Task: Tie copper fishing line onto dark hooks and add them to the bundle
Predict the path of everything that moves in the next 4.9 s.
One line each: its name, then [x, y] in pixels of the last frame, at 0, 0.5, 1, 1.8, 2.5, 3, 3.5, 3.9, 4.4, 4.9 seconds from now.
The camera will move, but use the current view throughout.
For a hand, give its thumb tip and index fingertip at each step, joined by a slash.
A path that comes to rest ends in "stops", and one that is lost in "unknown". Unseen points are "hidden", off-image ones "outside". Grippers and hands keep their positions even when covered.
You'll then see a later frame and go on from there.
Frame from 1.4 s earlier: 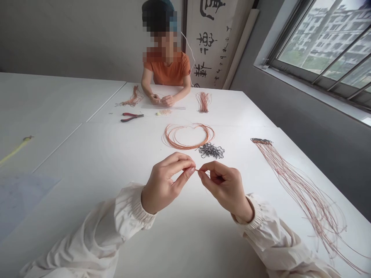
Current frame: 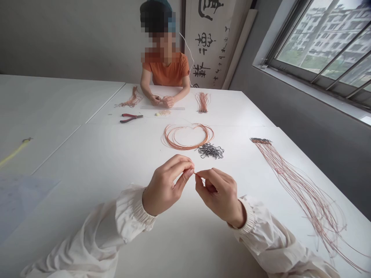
left hand: [192, 172]/[197, 172] [193, 173]/[201, 169] [191, 173]/[202, 170] [193, 173]/[197, 171] [191, 175]/[198, 172] [191, 173]/[197, 173] [194, 177]/[196, 181] [194, 180]/[198, 185] [192, 176]/[193, 184] [192, 180]/[191, 187]
right hand: [202, 178]/[199, 184] [202, 173]/[203, 178] [201, 172]/[202, 179] [203, 172]/[203, 174] [202, 172]/[202, 178] [205, 175]/[203, 180] [202, 180]/[202, 180] [200, 177]/[202, 185] [204, 178]/[204, 184] [196, 179]/[198, 185]

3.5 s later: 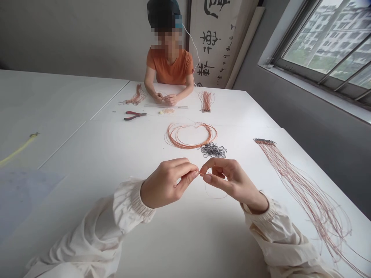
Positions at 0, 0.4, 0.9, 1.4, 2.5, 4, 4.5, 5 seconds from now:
copper fishing line with dark hook: [200, 173] [200, 175] [200, 175] [197, 176] [198, 174] hidden [315, 155] hidden
left hand: [196, 175]/[198, 179] [196, 178]/[200, 183] [194, 174]/[195, 182] [194, 178]/[192, 185] [195, 173]/[199, 172] [248, 244]/[248, 250] [236, 206]/[232, 212] [232, 204]/[230, 210]

